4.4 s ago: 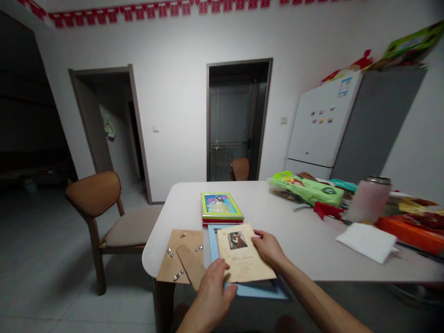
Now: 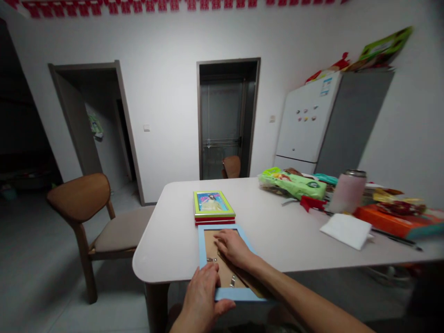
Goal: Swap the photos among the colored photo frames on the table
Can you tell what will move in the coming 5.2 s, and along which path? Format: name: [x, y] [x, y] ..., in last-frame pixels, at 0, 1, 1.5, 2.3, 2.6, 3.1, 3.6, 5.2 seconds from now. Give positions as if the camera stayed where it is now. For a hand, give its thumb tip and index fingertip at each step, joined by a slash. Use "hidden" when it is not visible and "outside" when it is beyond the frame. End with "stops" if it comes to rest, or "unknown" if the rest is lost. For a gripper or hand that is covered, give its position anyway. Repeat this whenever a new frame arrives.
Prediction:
light blue photo frame: [228, 257] [236, 256] [235, 253] [232, 250] [233, 225] [251, 230] [285, 231] [282, 233]
pink couple photo with cream back: hidden hidden hidden hidden hidden [251, 230] [286, 231] [282, 232]
lime green photo frame: [212, 203] [212, 203] [212, 203] [212, 203] [212, 203] [212, 203] [212, 203] [235, 252]
left hand: [230, 306]/[222, 275] [230, 291]/[224, 264] unknown
right hand: [216, 242]/[212, 241] [217, 228]/[221, 226] [219, 225]/[223, 224] [258, 240]/[253, 240] [237, 250]/[229, 251] [270, 238]/[270, 227] [302, 228]/[296, 224] unknown

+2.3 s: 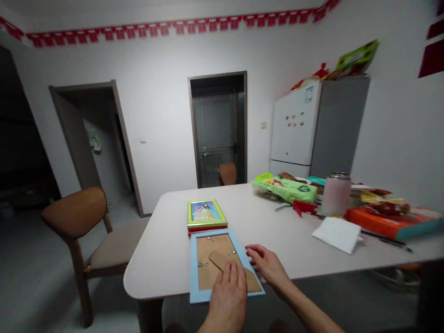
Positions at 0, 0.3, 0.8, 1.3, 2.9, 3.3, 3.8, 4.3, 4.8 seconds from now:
light blue photo frame: [221, 261] [217, 235] [235, 240] [275, 239] stops
pink couple photo with cream back: hidden hidden [235, 240] [275, 239] stops
lime green photo frame: [205, 213] [205, 213] [205, 213] [205, 213] [224, 263] [219, 271] [216, 273] stops
brown backing board with stand: hidden hidden hidden hidden [223, 263] [218, 271] [215, 273] [215, 274] [212, 273]
left hand: [239, 286]/[242, 265] [219, 256]/[210, 236] [219, 261]/[209, 243] [271, 270]/[264, 256] [233, 308]/[237, 279] [233, 316]/[238, 299] [199, 286]/[196, 263] [191, 286]/[189, 261] [190, 287]/[189, 261]
right hand: [248, 250]/[244, 250] [224, 261]/[218, 262] [257, 247]/[260, 235] [294, 235]/[289, 231] unknown

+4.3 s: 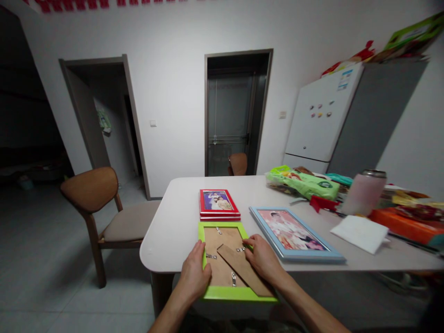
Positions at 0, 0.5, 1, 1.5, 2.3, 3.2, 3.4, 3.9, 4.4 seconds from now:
lime green photo frame: [230, 256] [228, 255] [229, 256] [230, 255] [231, 257] [233, 254] [233, 253] [244, 262] [231, 251]
brown backing board with stand: [230, 256] [227, 255] [227, 257] [229, 255] [229, 257] [234, 254] [235, 253] [226, 242] [174, 246]
left hand: [205, 265]/[203, 242] [204, 265]/[203, 242] [205, 265]/[205, 243] [206, 265]/[206, 241] [206, 265]/[205, 242] [209, 255]/[210, 239] [210, 253]/[210, 240] [215, 242]/[212, 237] [164, 246]/[166, 243]
right hand: [247, 248]/[241, 242] [226, 249]/[224, 251] [210, 250]/[212, 252] [234, 268]/[225, 263] [228, 259]/[224, 260] [228, 247]/[231, 240] [234, 262]/[235, 251] [228, 245]/[226, 240] [243, 243]/[240, 235]

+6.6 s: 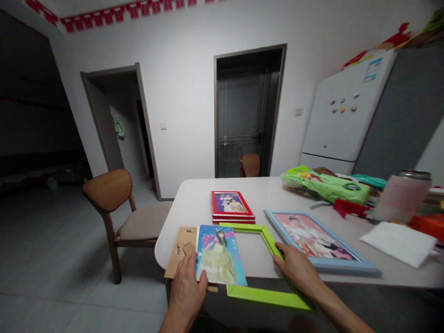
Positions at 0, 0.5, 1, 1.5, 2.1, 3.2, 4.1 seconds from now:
brown backing board with stand: [188, 253] [188, 253] [188, 253] [188, 253] [188, 253] [210, 247] [252, 255]
blue photo of woman in yellow dress: [219, 254] [220, 254] [218, 231] [264, 256] [252, 254] [257, 255] hidden
left hand: [200, 271]/[199, 253] [215, 287]/[218, 259] [215, 247]/[216, 235] [238, 270]/[228, 249] [247, 296]/[239, 264] [200, 277]/[200, 252] [260, 303]/[248, 265]
right hand: [276, 254]/[274, 244] [241, 255]/[236, 246] [235, 234]/[231, 234] [275, 242]/[264, 232] [261, 239]/[263, 243] [223, 270]/[214, 249] [269, 266]/[260, 257]

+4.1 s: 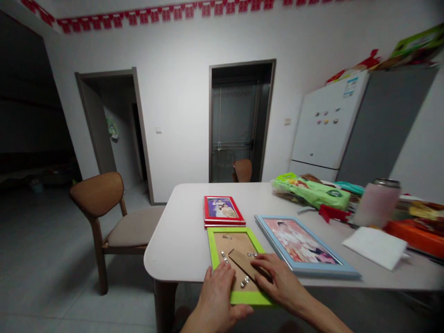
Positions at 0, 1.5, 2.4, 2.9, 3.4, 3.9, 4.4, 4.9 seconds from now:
lime green photo frame: [241, 260] [243, 260] [241, 261] [243, 264] [242, 266] [241, 268] [248, 239] [297, 229]
brown backing board with stand: [240, 260] [243, 261] [239, 261] [240, 264] [241, 266] [242, 269] [250, 239] hidden
left hand: [248, 309]/[237, 271] [241, 311]/[237, 278] [241, 311]/[237, 280] [240, 317]/[236, 277] [241, 320]/[234, 278] [250, 331]/[247, 291] [255, 277]/[254, 258] [284, 245]/[267, 230]
right hand: [257, 271]/[249, 262] [250, 286]/[242, 287] [227, 264]/[224, 264] [230, 246]/[228, 247] [230, 234]/[232, 236] [238, 231]/[238, 237] [272, 250]/[263, 250] [321, 231]/[312, 222]

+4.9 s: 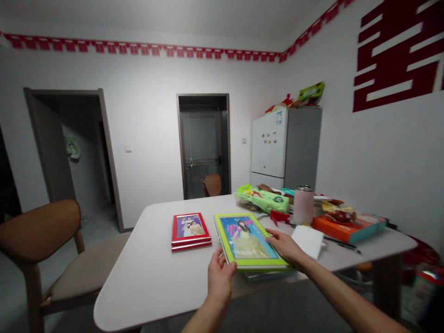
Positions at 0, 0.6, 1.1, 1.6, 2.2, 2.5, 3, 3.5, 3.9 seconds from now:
lime green photo frame: [247, 240] [246, 247] [254, 249] stops
blue photo of woman in yellow dress: [247, 239] [246, 246] [254, 248] stops
red frame with purple photo: [190, 227] [190, 227] [190, 235] [200, 251] [202, 291] [201, 293] stops
left hand: [234, 258]/[223, 245] [227, 270]/[217, 257] [185, 257]/[185, 257] [198, 283]/[194, 259] outside/[234, 314] outside/[219, 312] outside/[191, 311] stops
right hand: [265, 238]/[260, 231] [239, 238]/[237, 234] [191, 252]/[188, 248] [203, 246]/[197, 240] [222, 286]/[215, 276] [223, 285]/[216, 272] [215, 276]/[212, 280] [195, 311]/[192, 315] [180, 284]/[179, 289]

